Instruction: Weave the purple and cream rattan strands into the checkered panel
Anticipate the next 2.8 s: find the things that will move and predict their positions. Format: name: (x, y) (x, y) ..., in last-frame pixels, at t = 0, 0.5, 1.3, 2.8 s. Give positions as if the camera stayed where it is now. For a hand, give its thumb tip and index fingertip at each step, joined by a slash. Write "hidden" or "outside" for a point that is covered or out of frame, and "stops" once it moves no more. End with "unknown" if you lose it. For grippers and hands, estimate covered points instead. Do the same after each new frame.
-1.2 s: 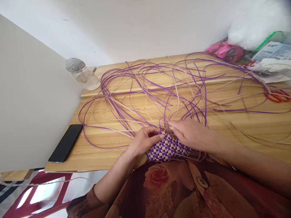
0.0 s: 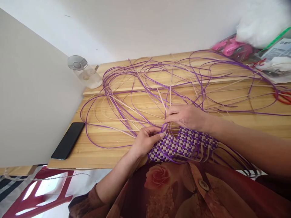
purple and cream checkered woven panel with loose strands: (180, 144) (180, 145) (177, 149) (177, 151)
right hand: (172, 119)/(166, 124) (161, 119)/(159, 120) (168, 134)/(175, 142) (174, 138)/(174, 142)

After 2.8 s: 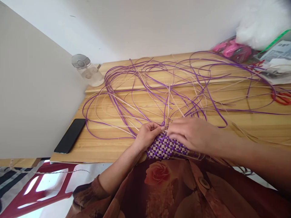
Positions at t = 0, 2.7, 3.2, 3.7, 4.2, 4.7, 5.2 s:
purple and cream checkered woven panel with loose strands: (175, 147) (179, 140) (178, 140) (179, 140) (178, 140) (176, 140) (170, 146)

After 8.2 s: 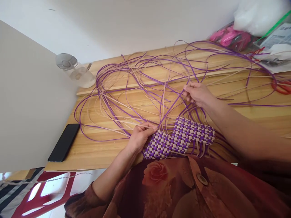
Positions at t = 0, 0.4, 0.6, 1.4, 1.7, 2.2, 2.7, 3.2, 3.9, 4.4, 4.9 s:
left hand: (159, 126)/(156, 131) (134, 114)/(134, 122) (161, 130)/(158, 129) (172, 136)/(169, 136) (174, 136)/(171, 134) (172, 135)/(169, 134) (172, 136)/(168, 135) (170, 139)/(167, 140) (172, 143)/(173, 141) (174, 137)/(178, 136) (172, 135)/(171, 134)
right hand: (185, 85)/(187, 89) (186, 123)/(185, 122) (186, 131)/(182, 128) (184, 131)/(179, 128) (184, 130)/(179, 127) (181, 129)/(171, 122) (183, 129)/(185, 130) (186, 119)/(181, 118) (183, 132)/(177, 128) (186, 134)/(180, 130) (182, 130)/(176, 124)

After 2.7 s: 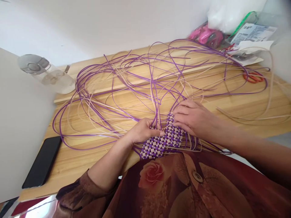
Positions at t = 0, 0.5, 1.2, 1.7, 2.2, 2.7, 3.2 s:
left hand: (165, 135)/(161, 134) (164, 138)/(160, 139) (166, 142)/(166, 139) (167, 136)/(171, 134) (165, 134)/(164, 133) (166, 133)/(163, 131) (167, 133)/(165, 130)
right hand: (175, 125)/(177, 126) (177, 116)/(171, 115) (175, 129)/(169, 125) (178, 130)/(172, 127) (173, 127)/(167, 121) (168, 135)/(161, 123) (166, 138)/(158, 123)

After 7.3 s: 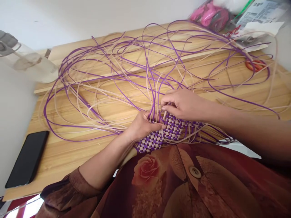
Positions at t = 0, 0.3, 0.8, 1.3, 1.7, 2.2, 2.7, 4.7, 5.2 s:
left hand: (167, 127)/(162, 124) (167, 126)/(162, 123) (166, 125)/(162, 123) (165, 119)/(161, 123) (168, 123)/(163, 126) (171, 120)/(166, 119) (169, 120)/(167, 119) (169, 121)/(164, 122) (167, 124)/(165, 123)
right hand: (166, 108)/(168, 112) (178, 120)/(179, 122) (172, 123)/(173, 124) (170, 126)/(173, 128) (172, 124)/(173, 127) (174, 125)/(178, 129) (174, 129)/(169, 124) (179, 115)/(181, 113) (172, 126)/(173, 126)

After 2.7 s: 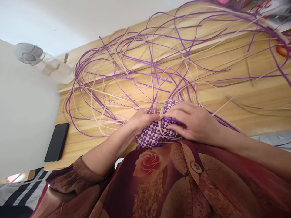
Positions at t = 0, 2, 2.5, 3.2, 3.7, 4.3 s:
right hand: (170, 126)/(166, 121) (176, 113)/(179, 111) (164, 124)/(166, 124) (162, 114)/(158, 111) (175, 117)/(178, 118) (193, 120)/(194, 120)

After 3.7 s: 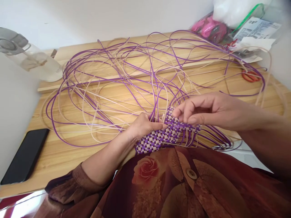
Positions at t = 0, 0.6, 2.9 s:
right hand: (186, 123)/(186, 124) (196, 126)/(195, 126) unknown

